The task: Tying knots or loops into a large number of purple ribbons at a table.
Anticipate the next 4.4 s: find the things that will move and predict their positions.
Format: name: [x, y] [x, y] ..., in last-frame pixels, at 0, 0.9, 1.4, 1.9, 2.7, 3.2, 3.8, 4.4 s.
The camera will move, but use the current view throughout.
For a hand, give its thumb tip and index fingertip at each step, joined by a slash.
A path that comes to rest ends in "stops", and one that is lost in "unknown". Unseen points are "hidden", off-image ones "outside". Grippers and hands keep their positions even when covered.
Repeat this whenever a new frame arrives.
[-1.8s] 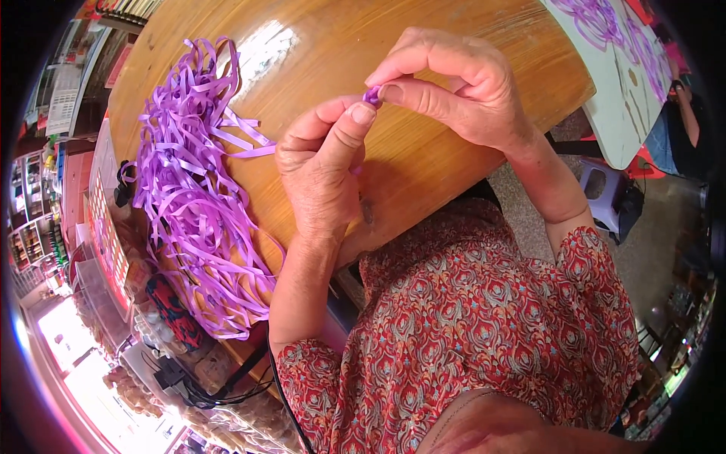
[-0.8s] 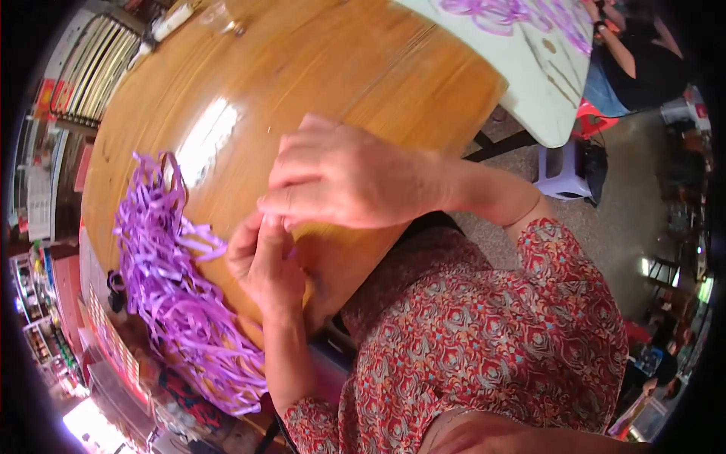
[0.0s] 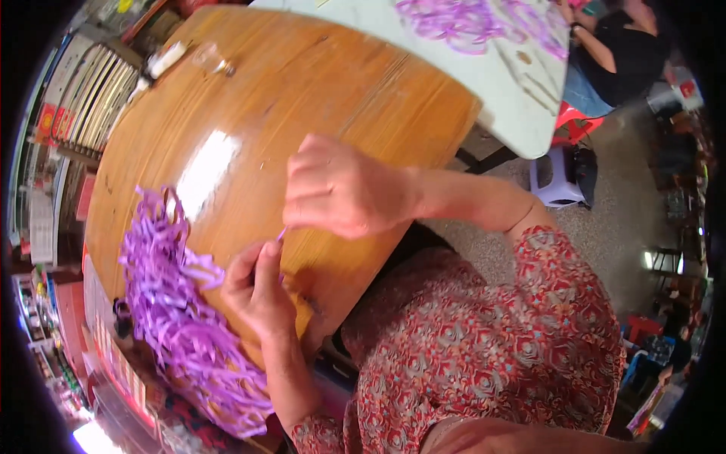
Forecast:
purple satin ribbon: [280, 236] [251, 300] [231, 270] [235, 250] [233, 299] [271, 235] [296, 201] [265, 271]
left hand: [271, 242]/[270, 243] [146, 301]/[158, 283] [100, 377]/[107, 375] [134, 357]/[133, 352] [140, 323]/[146, 319] [179, 337]/[146, 338] [267, 281]/[262, 266] [245, 298]/[241, 296]
right hand: [307, 224]/[305, 219] [283, 308]/[263, 296] [341, 165]/[332, 168] [430, 66]/[419, 60] [278, 269]/[249, 257] [262, 299]/[242, 287] [267, 283]/[239, 274] [286, 260]/[280, 254]

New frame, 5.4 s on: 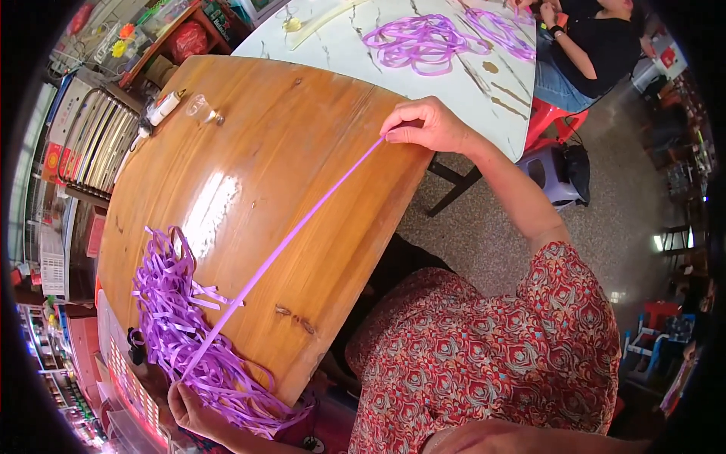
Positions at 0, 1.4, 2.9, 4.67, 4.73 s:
purple satin ribbon: [284, 244] [262, 279] [268, 288] [266, 283] [266, 281]
left hand: [176, 385]/[176, 379] [165, 364]/[169, 362] [257, 304]/[270, 301] [260, 297]/[254, 282] [260, 297]/[254, 282]
right hand: [392, 137]/[388, 133] [424, 68]/[414, 58] [275, 298]/[259, 292] [275, 286]/[246, 281] [276, 281]/[245, 275]

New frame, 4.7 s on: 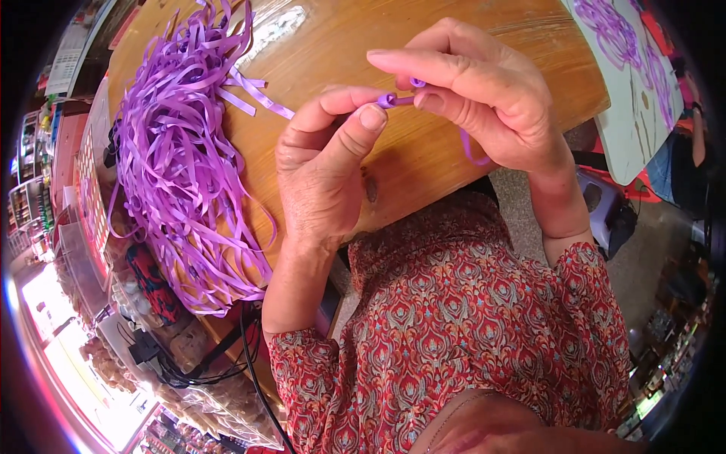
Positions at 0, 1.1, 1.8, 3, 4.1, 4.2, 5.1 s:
purple satin ribbon: [397, 100] [385, 101] [388, 110] [394, 130] [392, 111] [394, 112] [412, 132]
left hand: [363, 117]/[365, 91] [376, 117]/[368, 95] [382, 122]/[372, 107] [396, 136]/[392, 121] [382, 120]/[375, 102] [387, 121]/[380, 102] [403, 137]/[400, 123]
right hand: [414, 108]/[387, 68] [410, 106]/[403, 84] [408, 113]/[403, 100] [423, 124]/[412, 107] [410, 112]/[400, 89] [411, 115]/[404, 94] [428, 137]/[430, 135]

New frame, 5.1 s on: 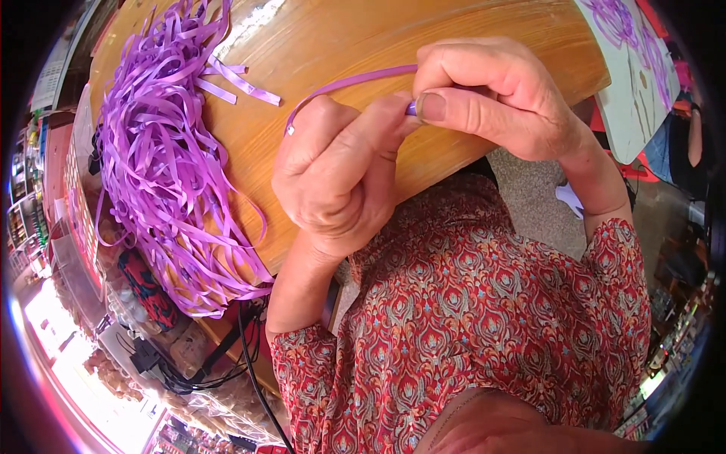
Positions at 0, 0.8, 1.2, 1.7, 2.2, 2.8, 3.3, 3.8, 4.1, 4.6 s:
purple satin ribbon: [411, 108] [389, 82] [493, 42] [601, 1] hidden hidden hidden hidden hidden hidden
purple satin ribbon: hidden hidden hidden hidden hidden hidden [60, 122] [198, 38] [383, 78] [393, 24]
left hand: [400, 115]/[397, 98] [370, 89]/[353, 49] [335, 89]/[321, 55] [353, 89]/[348, 67] [202, 148]/[191, 148] [149, 129]/[152, 117] unknown
right hand: [430, 111]/[432, 111] [424, 91]/[401, 81] outside [596, 5]/outside [406, 86]/[392, 74] [372, 123]/[359, 114] [386, 108]/[377, 100] [440, 45]/[415, 16] [435, 53]/outside [508, 31]/[489, 14]

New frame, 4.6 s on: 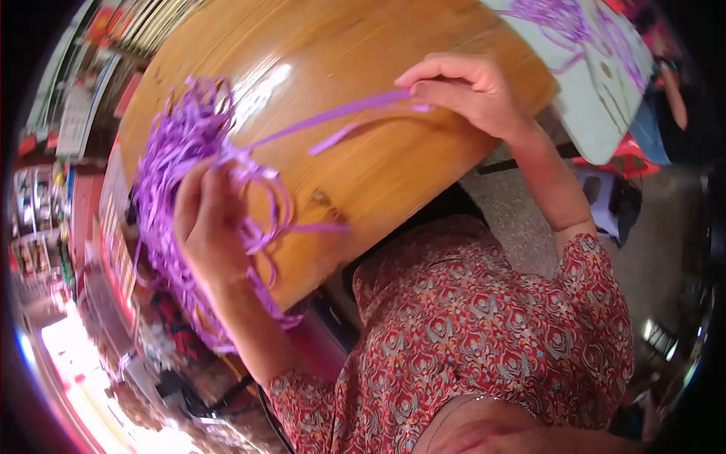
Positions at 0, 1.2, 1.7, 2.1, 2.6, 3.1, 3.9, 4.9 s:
purple satin ribbon: [329, 116] [358, 116] [365, 117] [361, 118] [363, 127] [359, 116] [339, 118] [346, 133]
left hand: [209, 170]/[222, 162] [350, 125]/[348, 115] [361, 127]/[355, 107] [347, 128]/[349, 125] [352, 130]/[351, 126] [351, 127]/[347, 120] [340, 129]/[337, 122] [356, 134]/[356, 132]
right hand: [420, 88]/[402, 80] [378, 106]/[365, 94] [379, 110]/[365, 100] [394, 106]/[379, 85] [385, 126]/[376, 117] [383, 127]/[357, 118] [355, 129]/[344, 108] [365, 124]/[350, 106]

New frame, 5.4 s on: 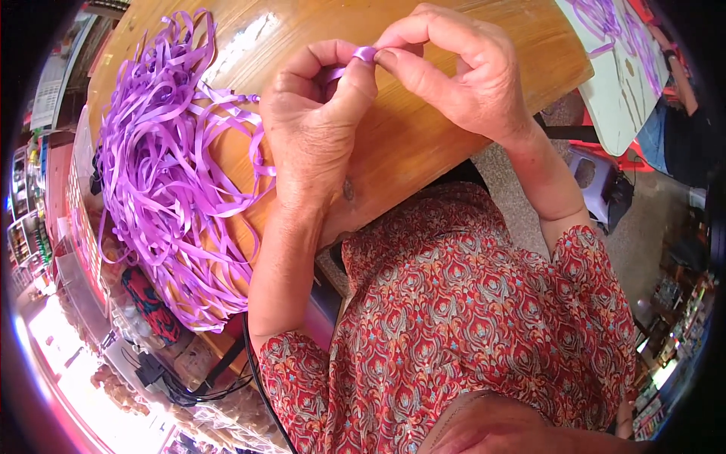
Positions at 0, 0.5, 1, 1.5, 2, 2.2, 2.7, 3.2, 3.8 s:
purple satin ribbon: [364, 54] [367, 55] [373, 50] [360, 48] [353, 48] [366, 48] [382, 50] [380, 45] [396, 67]
left hand: [368, 58]/[362, 54] [380, 58]/[371, 54] [367, 65]/[361, 47] [350, 58]/[350, 45] [345, 57]/[351, 47] [350, 57]/[362, 48] [375, 62]/[372, 40] [362, 54]/[367, 54] [378, 70]/[379, 68]
right hand: [390, 55]/[393, 45] [410, 60]/[409, 55] [384, 43]/[373, 42] [382, 40]/[387, 22] [379, 54]/[389, 42] [386, 53]/[401, 44] [406, 41]/[397, 32] [410, 43]/[399, 18] [426, 57]/[428, 46]

